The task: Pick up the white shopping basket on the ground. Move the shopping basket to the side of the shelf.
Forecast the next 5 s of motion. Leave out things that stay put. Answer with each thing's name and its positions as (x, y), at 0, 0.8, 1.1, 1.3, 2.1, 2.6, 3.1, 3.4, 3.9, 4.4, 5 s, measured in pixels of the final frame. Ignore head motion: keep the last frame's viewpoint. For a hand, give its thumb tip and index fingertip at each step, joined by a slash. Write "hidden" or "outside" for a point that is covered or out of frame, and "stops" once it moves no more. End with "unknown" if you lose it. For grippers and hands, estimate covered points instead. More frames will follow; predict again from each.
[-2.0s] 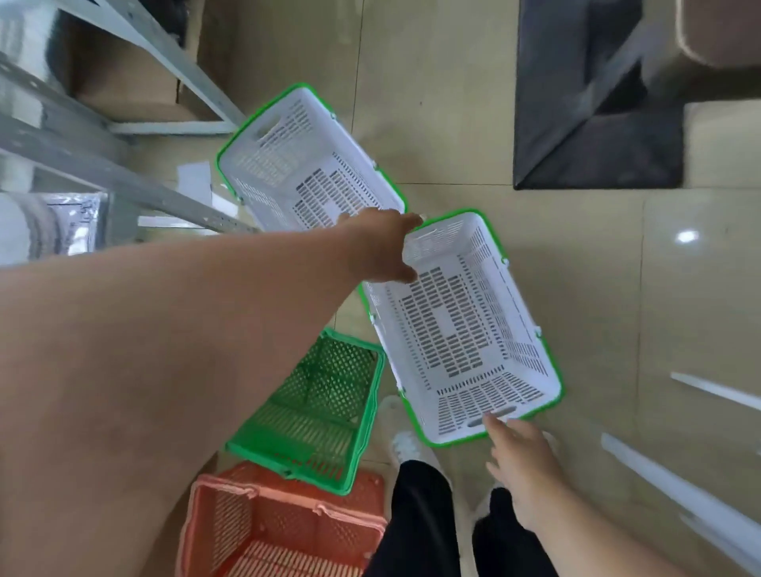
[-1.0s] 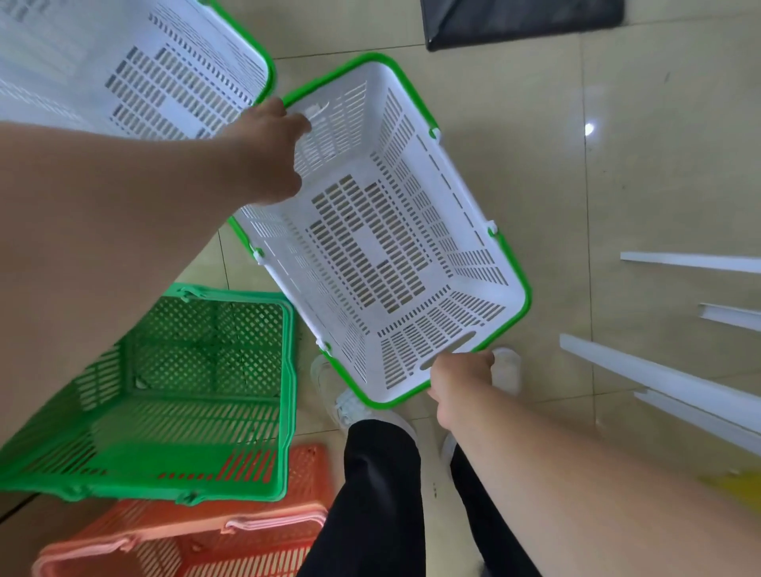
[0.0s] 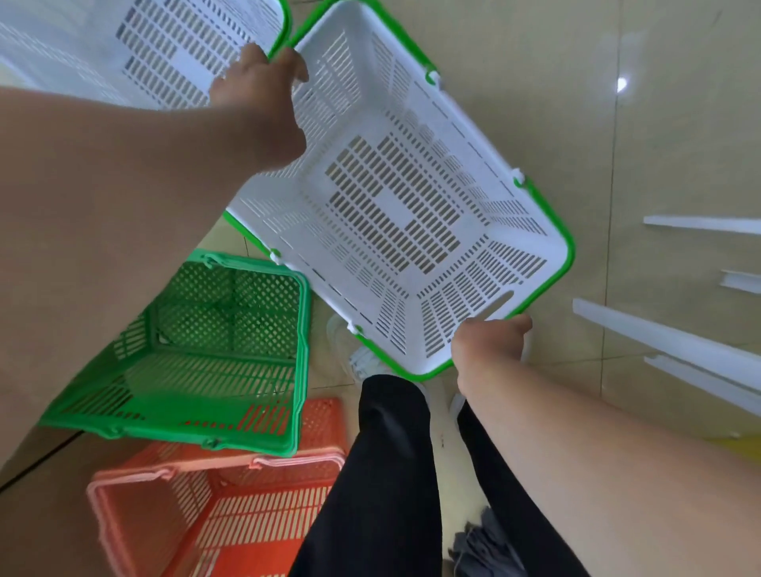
white shopping basket with green handles: (395, 196) (194, 158) outside hidden hidden hidden outside outside outside outside outside
left hand: (279, 135)/(298, 78) outside outside outside outside outside outside (17, 38)/(27, 43) (146, 115)/(137, 114) (156, 114)/(162, 145) (155, 129)/(129, 147)
right hand: (478, 329)/(515, 320) (541, 249)/(617, 188) (518, 117)/outside outside unknown

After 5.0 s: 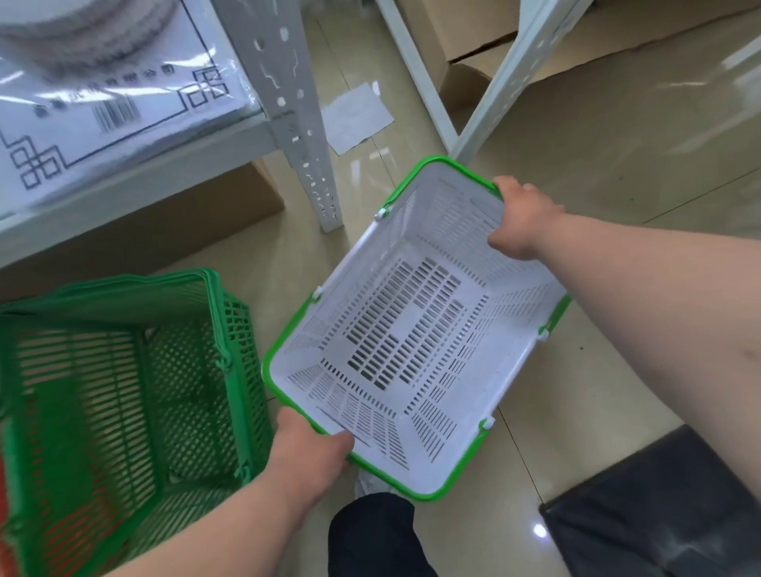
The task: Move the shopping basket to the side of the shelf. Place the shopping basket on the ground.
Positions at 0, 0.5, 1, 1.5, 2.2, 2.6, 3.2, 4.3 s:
white shopping basket with green handles: (410, 327) (411, 320) (434, 329) (245, 482) outside outside outside outside
left hand: (347, 435)/(325, 415) (340, 438)/(323, 412) (267, 448)/(258, 399) outside outside outside outside outside
right hand: (492, 235)/(499, 184) (501, 231)/(510, 200) (622, 233)/(640, 168) (563, 427)/(627, 390) outside/(188, 501) outside outside/(344, 547) (274, 504)/(249, 403)

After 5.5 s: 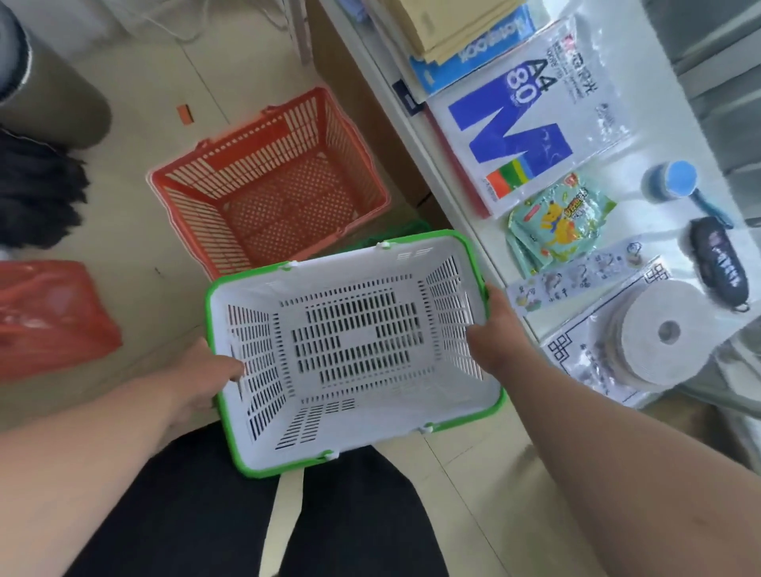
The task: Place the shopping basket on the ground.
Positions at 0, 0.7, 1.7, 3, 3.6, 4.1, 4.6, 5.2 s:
white shopping basket with green handles: (357, 347) (345, 322) (352, 309) (297, 302) (231, 207) (239, 167) (238, 143) (240, 151)
green shopping basket: (398, 232) (398, 232) (398, 232) (348, 290) (331, 231) (317, 237) (314, 231) (314, 228)
left hand: (236, 383)/(253, 364) (239, 383)/(238, 361) (284, 348)/(259, 342) (160, 355)/(145, 340) (83, 262)/(72, 244) (104, 226)/(93, 212) (103, 193)/(92, 186) (127, 212)/(118, 198)
right hand: (476, 330)/(486, 285) (457, 296)/(468, 259) (424, 279)/(437, 262) (441, 235)/(435, 191) (371, 137)/(366, 103) (366, 99)/(352, 76) (359, 73)/(347, 49) (354, 87)/(341, 64)

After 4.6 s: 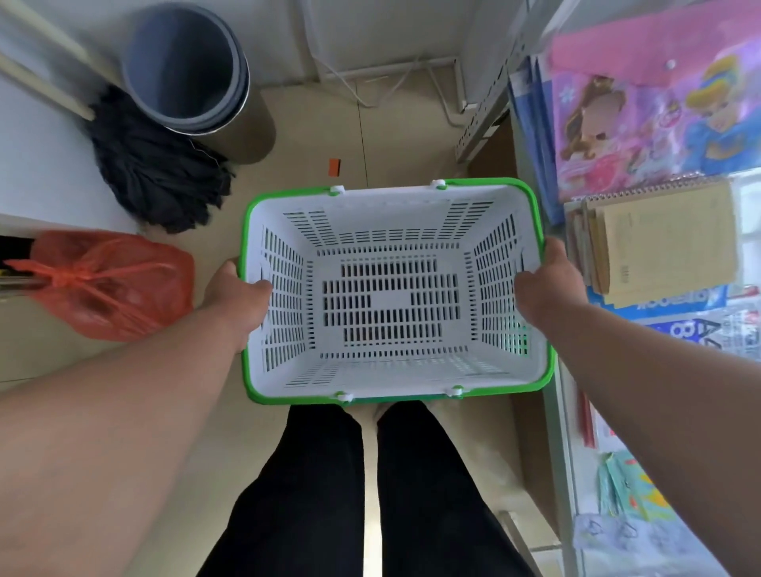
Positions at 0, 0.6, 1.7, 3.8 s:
white shopping basket with green handles: (395, 293) (388, 283) (383, 284) (352, 79)
green shopping basket: (395, 300) (389, 283) (383, 283) (359, 103)
left hand: (261, 282)/(257, 279) (267, 289)/(267, 279) (291, 296)/(292, 289) (244, 110)/(253, 107)
right hand: (535, 279)/(533, 252) (518, 273)/(513, 242) (475, 280)/(478, 271) (461, 52)/(461, 64)

